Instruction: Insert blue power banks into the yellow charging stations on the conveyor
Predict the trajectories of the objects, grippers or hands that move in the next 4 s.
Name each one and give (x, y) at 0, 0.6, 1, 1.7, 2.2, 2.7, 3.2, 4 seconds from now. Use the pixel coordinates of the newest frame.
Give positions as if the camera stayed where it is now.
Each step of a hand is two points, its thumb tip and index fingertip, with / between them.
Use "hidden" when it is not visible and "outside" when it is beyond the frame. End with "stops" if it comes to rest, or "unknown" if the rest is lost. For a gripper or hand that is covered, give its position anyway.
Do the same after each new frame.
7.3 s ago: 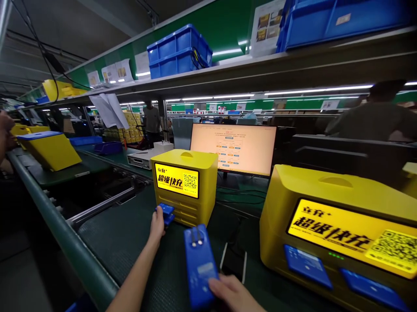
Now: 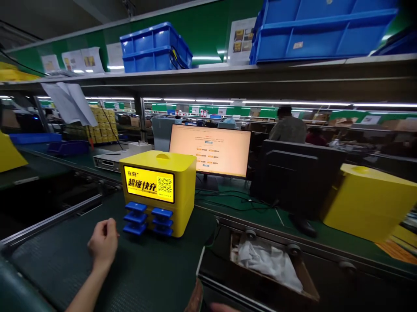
yellow charging station: (158, 191) (206, 207) (315, 235) (284, 225) (277, 221) (272, 224) (283, 227) (281, 223)
dark green conveyor pallet: (134, 264) (175, 277) (234, 291) (289, 311) stops
left hand: (113, 220)/(115, 224) (122, 232)/(120, 230) (188, 247)/(182, 265) (251, 277)/(231, 241) (256, 243)/(236, 226) (252, 256)/(226, 231) (255, 254)/(230, 230) (256, 261)/(236, 232)

